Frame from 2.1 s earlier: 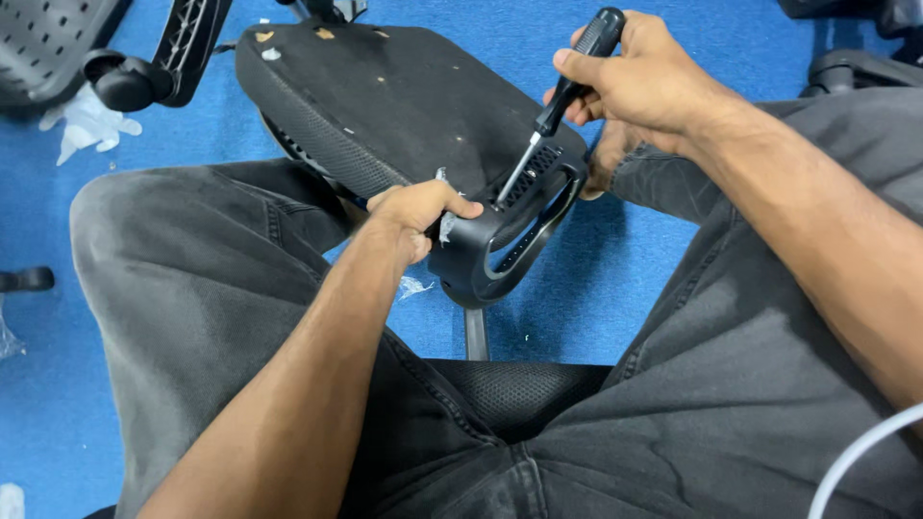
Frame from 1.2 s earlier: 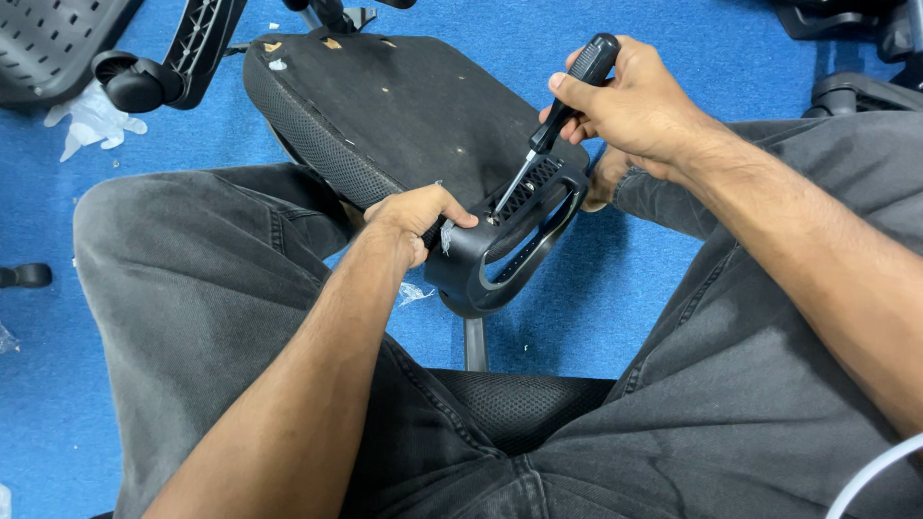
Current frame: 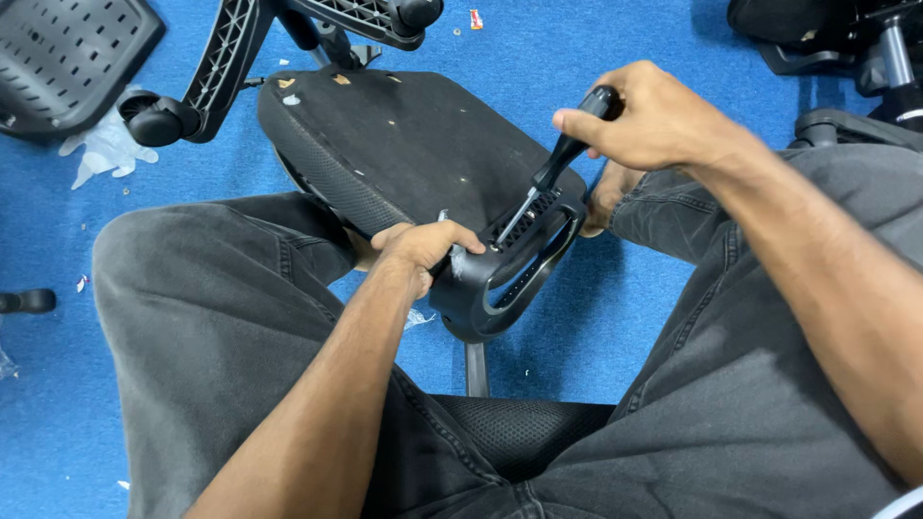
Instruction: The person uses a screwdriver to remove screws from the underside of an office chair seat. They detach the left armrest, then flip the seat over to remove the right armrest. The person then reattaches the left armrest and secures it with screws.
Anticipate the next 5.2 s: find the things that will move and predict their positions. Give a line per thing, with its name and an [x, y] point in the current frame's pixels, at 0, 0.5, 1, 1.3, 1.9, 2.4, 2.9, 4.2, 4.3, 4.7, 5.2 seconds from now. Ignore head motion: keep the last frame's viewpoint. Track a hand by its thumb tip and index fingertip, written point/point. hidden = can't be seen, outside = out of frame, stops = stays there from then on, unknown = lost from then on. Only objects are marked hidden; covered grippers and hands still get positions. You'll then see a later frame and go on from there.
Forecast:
right hand: [563, 123]/[588, 131] [561, 125]/[557, 105] [558, 144]/[556, 108] [555, 130]/[557, 108] [573, 108]/[580, 97] [571, 123]/[589, 97] [562, 116]/[563, 116] [576, 113]/[568, 98] [577, 109]/[578, 88] [566, 113]/[570, 89] [578, 100]/[579, 113]

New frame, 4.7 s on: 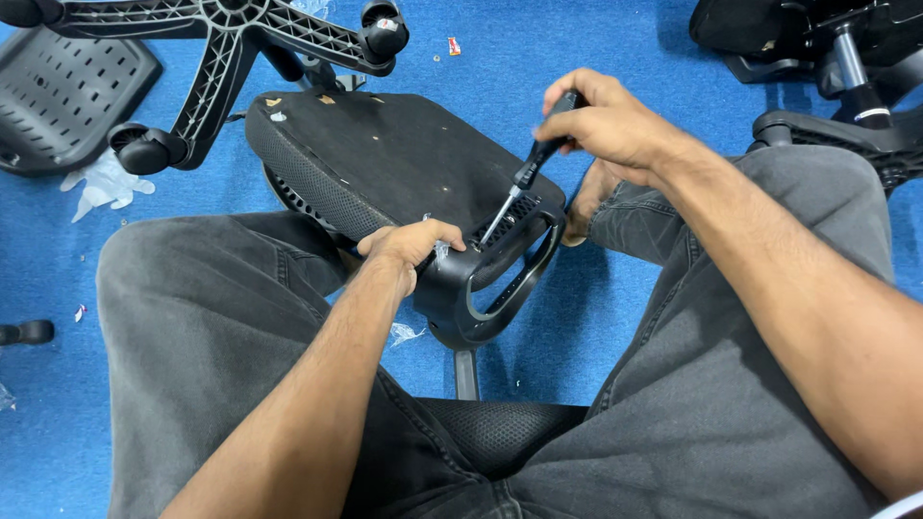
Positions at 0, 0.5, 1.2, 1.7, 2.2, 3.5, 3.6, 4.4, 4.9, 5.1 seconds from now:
black-handled screwdriver: [532, 164] [537, 177] [545, 152] [572, 237] [552, 221] [546, 147] [549, 146] stops
black chair seat with armrest: [401, 176] [401, 176] [405, 168] [396, 158] [395, 156] [399, 154] stops
small metal screw: [477, 247] [476, 250] [490, 242] [490, 232] stops
left hand: [459, 239]/[396, 250] [459, 241]/[398, 254] [480, 232]/[402, 238] [481, 227]/[394, 237] [481, 226]/[396, 234] [475, 225]/[389, 229] stops
right hand: [537, 123]/[542, 100] [549, 111]/[552, 123] [556, 96]/[551, 104] [493, 230]/[519, 230] [495, 203]/[493, 199] [558, 103]/[564, 83] [560, 103]/[566, 84] [569, 99]/[575, 80] stops

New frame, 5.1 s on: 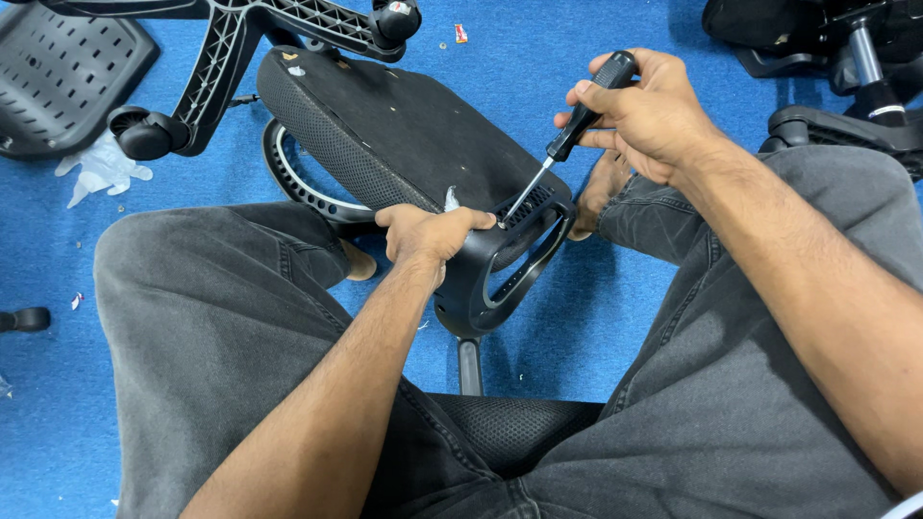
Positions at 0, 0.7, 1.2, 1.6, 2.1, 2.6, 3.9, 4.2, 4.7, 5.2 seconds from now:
black-handled screwdriver: [568, 137] [567, 141] [569, 156] [571, 154] [575, 160] [567, 165] [564, 148] [569, 152] [598, 168] [583, 240]
right hand: [582, 89]/[589, 72] [581, 91]/[587, 77] [606, 81]/[596, 76] [606, 98]/[603, 71] [609, 95]/[608, 96] [599, 109]/[610, 132] [576, 109]/[583, 103] [579, 111]/[590, 100] [622, 98]/[621, 101] [498, 216]/[525, 227]

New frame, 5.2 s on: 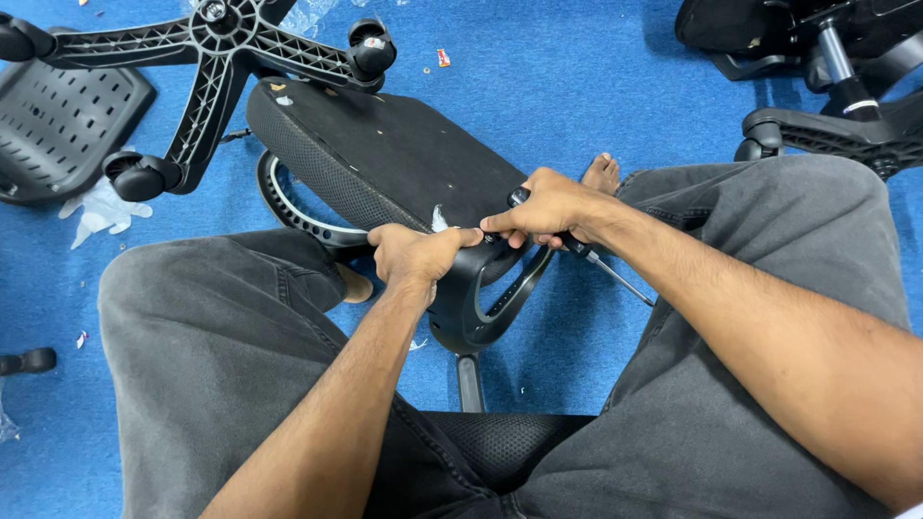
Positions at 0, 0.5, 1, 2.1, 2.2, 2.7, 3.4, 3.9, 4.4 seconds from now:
right hand: [489, 225]/[516, 234] [489, 233]/[510, 242] [500, 226]/[491, 225] [495, 233]/[496, 234] [497, 225]/[504, 230] [493, 228]/[512, 234] [496, 227]/[513, 231] [493, 230]/[516, 236] [494, 229]/[519, 237]

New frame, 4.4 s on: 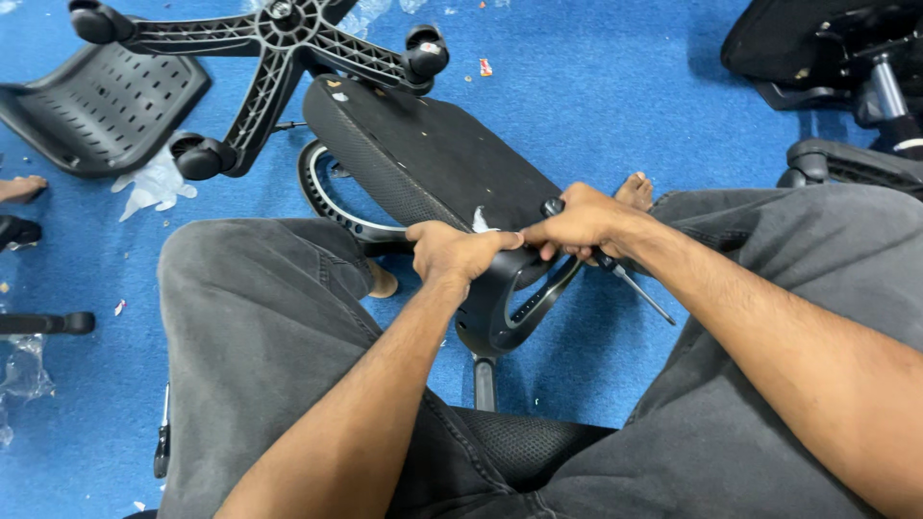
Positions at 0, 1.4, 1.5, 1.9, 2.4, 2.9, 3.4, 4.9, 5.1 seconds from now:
black-handled screwdriver: [607, 261] [602, 251] [605, 246] [605, 250] [606, 248] [621, 223] [610, 227] [580, 182] [581, 168]
black chair seat with armrest: [440, 172] [441, 170] [439, 170] [441, 169] [442, 168] [447, 160] [447, 160] [460, 140] [460, 134]
small metal screw: hidden [532, 238] [535, 233] [531, 236] [534, 232] [536, 194] [527, 207] [487, 196] [483, 237]
left hand: [518, 238]/[421, 241] [525, 237]/[427, 238] [524, 237]/[422, 236] [527, 235]/[422, 235] [526, 236]/[423, 236] [542, 217]/[452, 176] [547, 212]/[527, 206] [496, 173]/[510, 185] [449, 205]/[459, 220]
right hand: [528, 238]/[551, 249] [544, 239]/[536, 236] [544, 234]/[535, 230] [535, 239]/[531, 237] [547, 233]/[539, 230] [551, 193]/[554, 199] [537, 196]/[543, 209] [534, 209]/[575, 167] [537, 202]/[574, 164]

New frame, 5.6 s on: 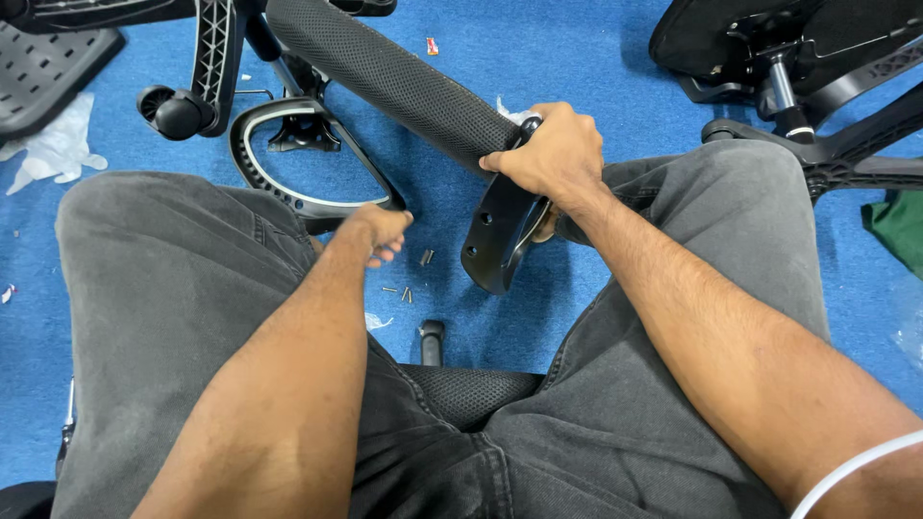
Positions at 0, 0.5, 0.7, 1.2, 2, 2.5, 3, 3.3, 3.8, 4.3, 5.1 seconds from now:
black-handled screwdriver: [531, 130] [523, 141] [525, 143] [551, 194] [542, 137] [513, 155] [511, 154] [505, 150] [506, 156] stops
black chair seat with armrest: [404, 89] [398, 98] [403, 100] [397, 154] [380, 184] stops
left hand: [408, 215]/[401, 241] [428, 141]/[444, 174] [446, 122]/[452, 166] [463, 166]/[398, 217] [400, 236]/[319, 261] [403, 245]/[283, 238] stops
right hand: [486, 164]/[524, 129] [481, 174]/[516, 144] [477, 176]/[515, 142] [525, 134]/[525, 146] [535, 100]/[549, 125] [514, 126]/[528, 128] [511, 128]/[524, 129] [500, 114]/[520, 122] [501, 124]/[524, 121] [521, 135]/[524, 141] [510, 130]/[528, 124]

